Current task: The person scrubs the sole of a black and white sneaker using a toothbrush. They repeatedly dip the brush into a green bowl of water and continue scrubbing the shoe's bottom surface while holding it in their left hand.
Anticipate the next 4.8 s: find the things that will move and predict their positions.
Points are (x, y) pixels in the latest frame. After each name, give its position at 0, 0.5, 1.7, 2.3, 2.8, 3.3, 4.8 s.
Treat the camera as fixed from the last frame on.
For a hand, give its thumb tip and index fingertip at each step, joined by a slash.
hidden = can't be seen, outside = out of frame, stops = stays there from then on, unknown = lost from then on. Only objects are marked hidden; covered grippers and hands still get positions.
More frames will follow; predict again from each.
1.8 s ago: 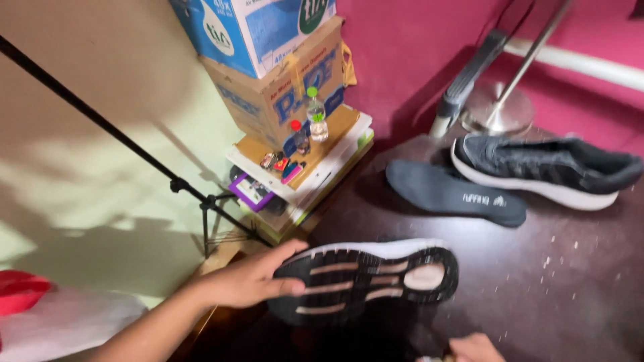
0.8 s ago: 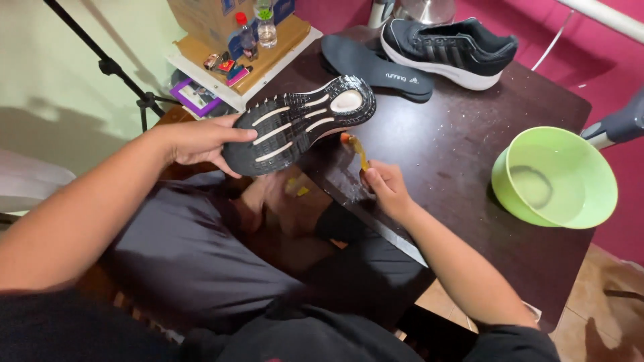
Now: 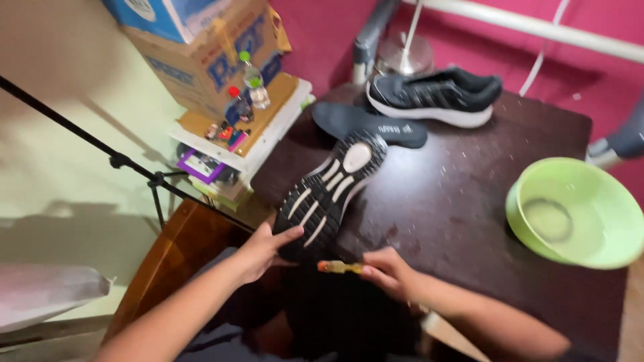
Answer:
black and white sneaker: (330, 195) (337, 217) (342, 239) (327, 253) (329, 256) (330, 253) (337, 252)
yellow toothbrush: (352, 268) (352, 302) (407, 230) (408, 221) (402, 224) (401, 234) (402, 211)
left hand: (302, 230)/(297, 214) (319, 270)/(304, 252) (328, 285)/(314, 276) (312, 303)/(298, 295) (316, 304)/(301, 295) (315, 304)/(300, 294) (325, 308)/(305, 289)
right hand: (363, 272)/(374, 280) (406, 306)/(399, 304) (438, 249)/(425, 236) (428, 239)/(420, 230) (421, 246)/(410, 237) (422, 250)/(412, 240) (418, 235)/(410, 226)

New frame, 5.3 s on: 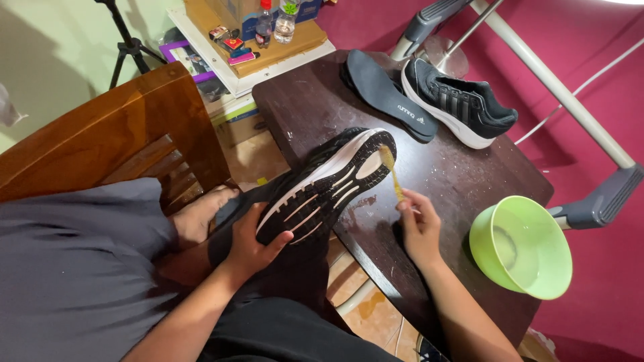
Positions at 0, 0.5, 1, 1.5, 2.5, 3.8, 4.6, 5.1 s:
black and white sneaker: (326, 185) (328, 188) (328, 187) (337, 182) (348, 169) (347, 177) (351, 177) (352, 175)
yellow toothbrush: (395, 180) (396, 182) (370, 202) (381, 187) (397, 181) (377, 195) (394, 180) (403, 172)
left hand: (293, 234)/(275, 206) (297, 241)/(278, 212) (294, 239)/(276, 210) (312, 238)/(298, 211) (305, 198)/(301, 169) (324, 240)/(288, 183) (323, 242)/(293, 186) (323, 241)/(293, 188)
right hand: (401, 206)/(398, 193) (398, 205)/(398, 196) (390, 211)/(387, 206) (387, 216)/(388, 200) (406, 206)/(402, 199) (399, 209)/(395, 200) (400, 200)/(397, 189) (406, 200)/(404, 187)

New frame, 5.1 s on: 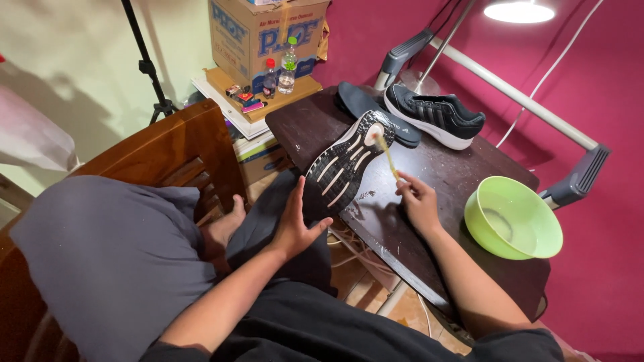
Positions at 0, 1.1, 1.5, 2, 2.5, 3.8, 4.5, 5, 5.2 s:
yellow toothbrush: (390, 163) (369, 165) (382, 161) (374, 166) (378, 169) (380, 176) (386, 184) (384, 190) (386, 183)
right hand: (396, 185)/(394, 176) (391, 177)/(386, 168) (394, 176)/(390, 168) (398, 180)/(392, 172) (399, 180)/(392, 173) (397, 195)/(391, 189) (404, 199)/(397, 197) (400, 203)/(394, 201) (405, 196)/(400, 196)

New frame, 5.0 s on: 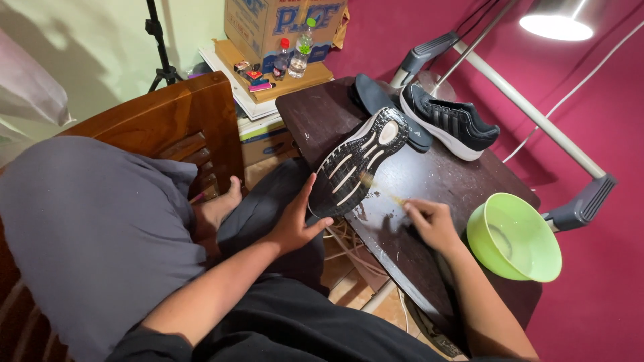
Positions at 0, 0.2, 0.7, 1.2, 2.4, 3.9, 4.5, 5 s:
yellow toothbrush: (390, 195) (395, 188) (383, 215) (382, 206) (389, 199) (388, 198) (388, 201) (390, 182)
right hand: (405, 210)/(399, 207) (412, 204)/(407, 203) (402, 219)/(396, 217) (406, 211)/(400, 209) (409, 206)/(404, 205) (404, 204)/(404, 213) (403, 201)/(402, 208) (403, 193)/(399, 195)

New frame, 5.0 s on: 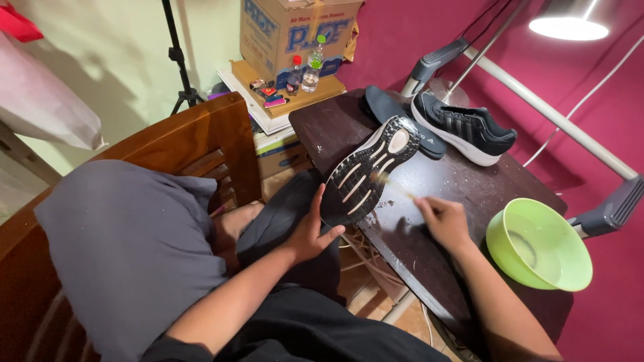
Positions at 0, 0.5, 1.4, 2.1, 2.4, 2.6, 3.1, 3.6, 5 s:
yellow toothbrush: (402, 190) (386, 197) (387, 171) (373, 186) (385, 182) (376, 200) (379, 195) (381, 190) (390, 208)
right hand: (416, 201)/(413, 203) (410, 209)/(399, 196) (405, 199)/(394, 188) (399, 200)/(389, 193) (402, 203)/(394, 196) (399, 208)/(390, 205) (402, 207)/(391, 201) (404, 204)/(393, 196) (407, 229)/(397, 222)

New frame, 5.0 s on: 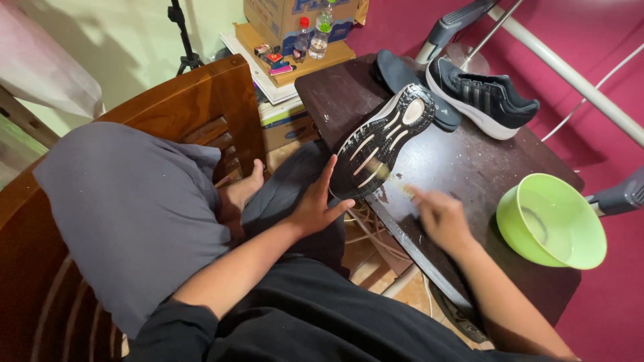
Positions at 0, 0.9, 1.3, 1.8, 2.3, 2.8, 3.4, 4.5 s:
black and white sneaker: (381, 142) (380, 142) (377, 142) (377, 145) (377, 143) (381, 143) (382, 143) (368, 148)
yellow toothbrush: (399, 182) (404, 187) (405, 194) (391, 199) (389, 200) (396, 193) (406, 184) (399, 193)
right hand: (415, 205)/(405, 197) (430, 196)/(419, 190) (431, 197)/(419, 191) (418, 199)/(410, 199) (416, 200)/(409, 204) (421, 199)/(413, 194) (425, 192)/(415, 187) (427, 207)/(416, 195)

